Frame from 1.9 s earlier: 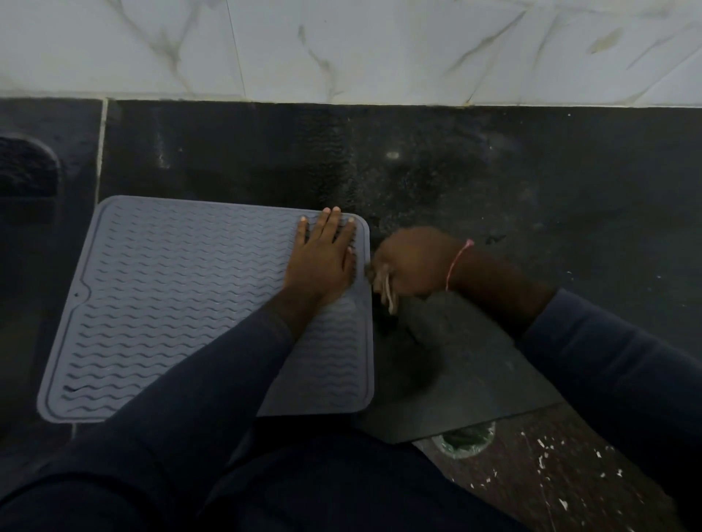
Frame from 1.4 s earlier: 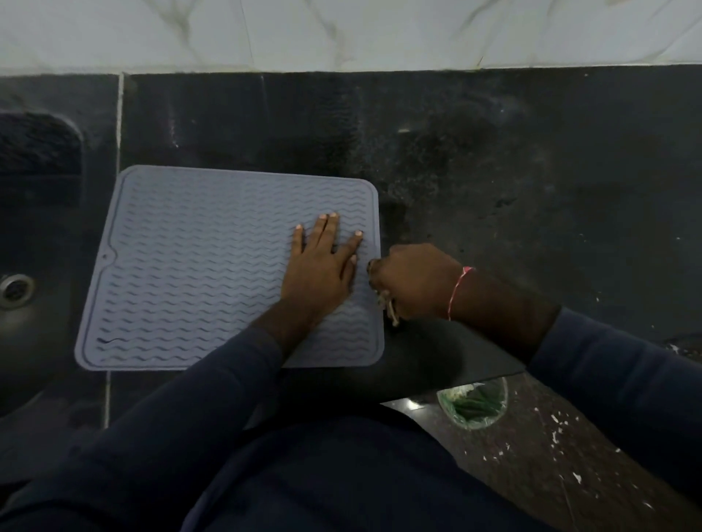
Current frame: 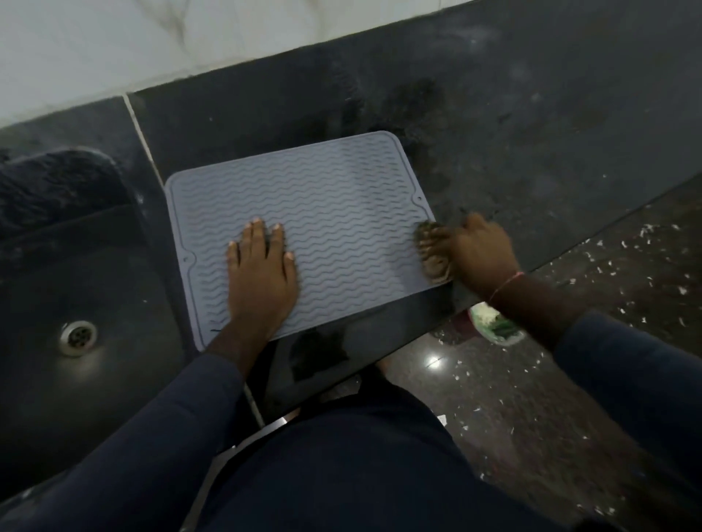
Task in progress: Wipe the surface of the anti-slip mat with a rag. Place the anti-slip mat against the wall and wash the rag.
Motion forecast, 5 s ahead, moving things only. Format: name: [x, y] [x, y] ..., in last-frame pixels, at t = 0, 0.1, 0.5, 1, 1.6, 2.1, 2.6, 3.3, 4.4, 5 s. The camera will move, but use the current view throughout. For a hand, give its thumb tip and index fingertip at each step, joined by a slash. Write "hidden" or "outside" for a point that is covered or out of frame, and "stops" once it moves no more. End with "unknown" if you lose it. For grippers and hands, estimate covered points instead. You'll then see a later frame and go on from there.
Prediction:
brown checked rag: [433, 252] [438, 244] [424, 270] [343, 220] [304, 181] [270, 169] [398, 149] [362, 249] [472, 222] [479, 221]
left hand: [285, 255]/[273, 230] [287, 256]/[275, 230] [290, 258]/[280, 232] [283, 236]/[267, 210] [285, 211]/[256, 188] [289, 211]/[266, 186] [290, 209]/[266, 184] [296, 222]/[271, 197] [277, 290]/[255, 263] [204, 253]/[163, 253]
right hand: [451, 265]/[448, 259] [456, 236]/[454, 233] [434, 273]/[429, 270] [354, 228]/[343, 222] [314, 184]/[295, 167] [281, 164]/[260, 158] [408, 134]/[408, 132] [367, 251]/[353, 237] [447, 262]/[469, 221] [401, 193]/[425, 183]

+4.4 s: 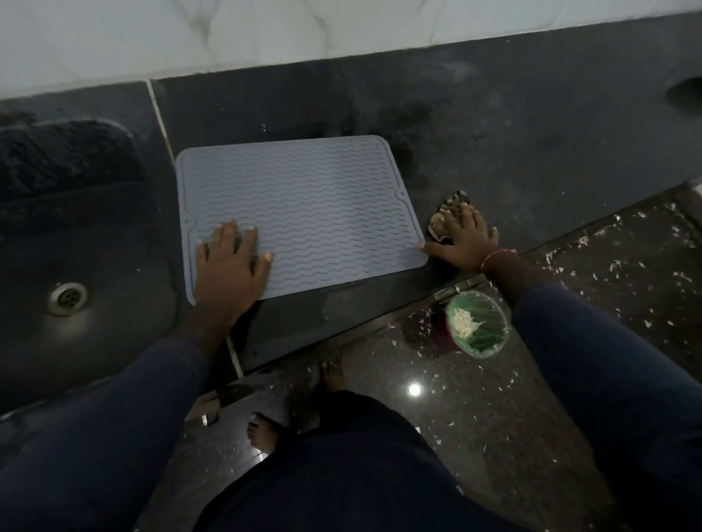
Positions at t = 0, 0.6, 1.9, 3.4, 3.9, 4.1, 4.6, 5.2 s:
gray anti-slip mat: [297, 212] [301, 213] [279, 123] stops
brown checked rag: [446, 217] [461, 217] stops
left hand: [267, 256]/[249, 232] [205, 217]/[167, 214] [173, 128]/[174, 138] [184, 146]/[177, 158] [240, 108]/[211, 88] [238, 108]/[210, 86] [236, 105]/[208, 81] [251, 123]/[225, 110]
right hand: [422, 248]/[444, 217] [386, 186]/[408, 182] [349, 86]/[356, 100] [375, 114]/[387, 134] [277, 106]/[287, 84] [272, 101]/[283, 76] [270, 97]/[284, 74] [278, 118]/[290, 98]

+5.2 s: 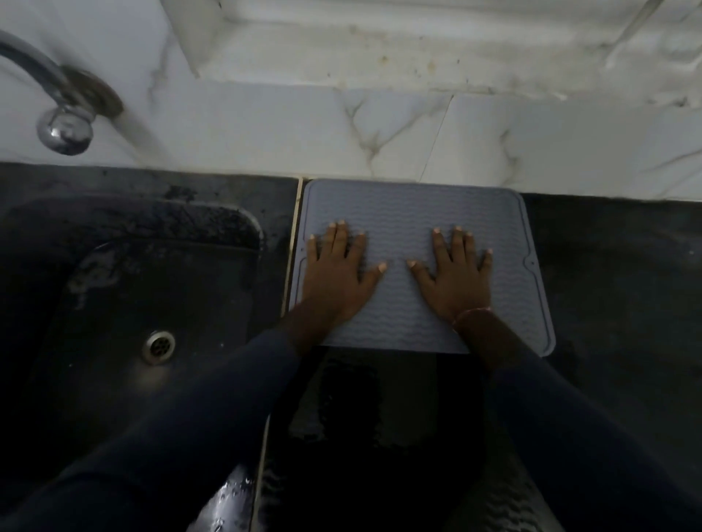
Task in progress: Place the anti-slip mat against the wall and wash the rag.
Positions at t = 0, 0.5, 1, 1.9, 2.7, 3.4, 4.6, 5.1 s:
brown checked rag: [624, 511] [624, 511] [624, 511] [359, 442] [176, 386] [179, 366] [99, 336] [90, 316]
left hand: [380, 266]/[360, 233] [376, 311]/[355, 273] [510, 481]/[502, 417] [342, 463]/[337, 418] [85, 442]/[100, 376] [110, 440]/[106, 382] outside outside/[16, 312]
right hand: [414, 262]/[438, 233] [422, 307]/[445, 274] [567, 482]/[592, 456] [339, 486]/[335, 456] [128, 383]/[141, 367] [187, 350]/[165, 348] [108, 313]/[114, 299] [56, 288]/[85, 298]

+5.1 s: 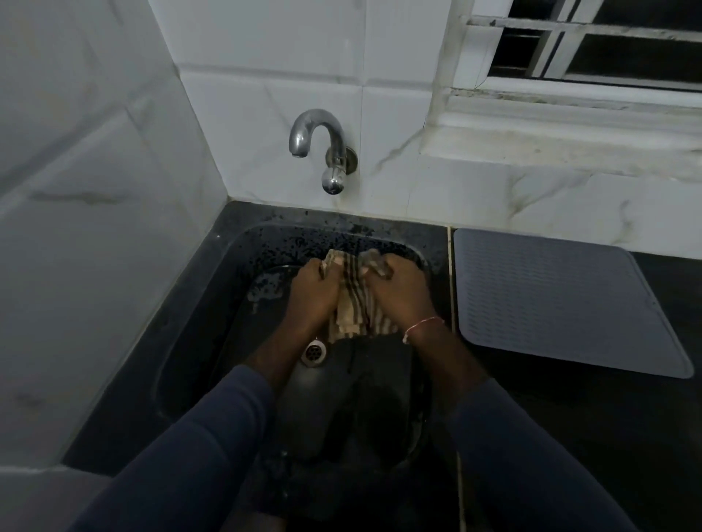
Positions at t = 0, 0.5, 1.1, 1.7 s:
brown checked rag: [356, 294] [298, 255] [247, 208] [249, 209]
left hand: [339, 254]/[334, 280] [284, 236]/[291, 234] [224, 206]/[232, 210] [247, 226]/[242, 211]
right hand: [365, 266]/[371, 277] [319, 246]/[325, 248] [256, 197]/[269, 206] [248, 241]/[257, 213]

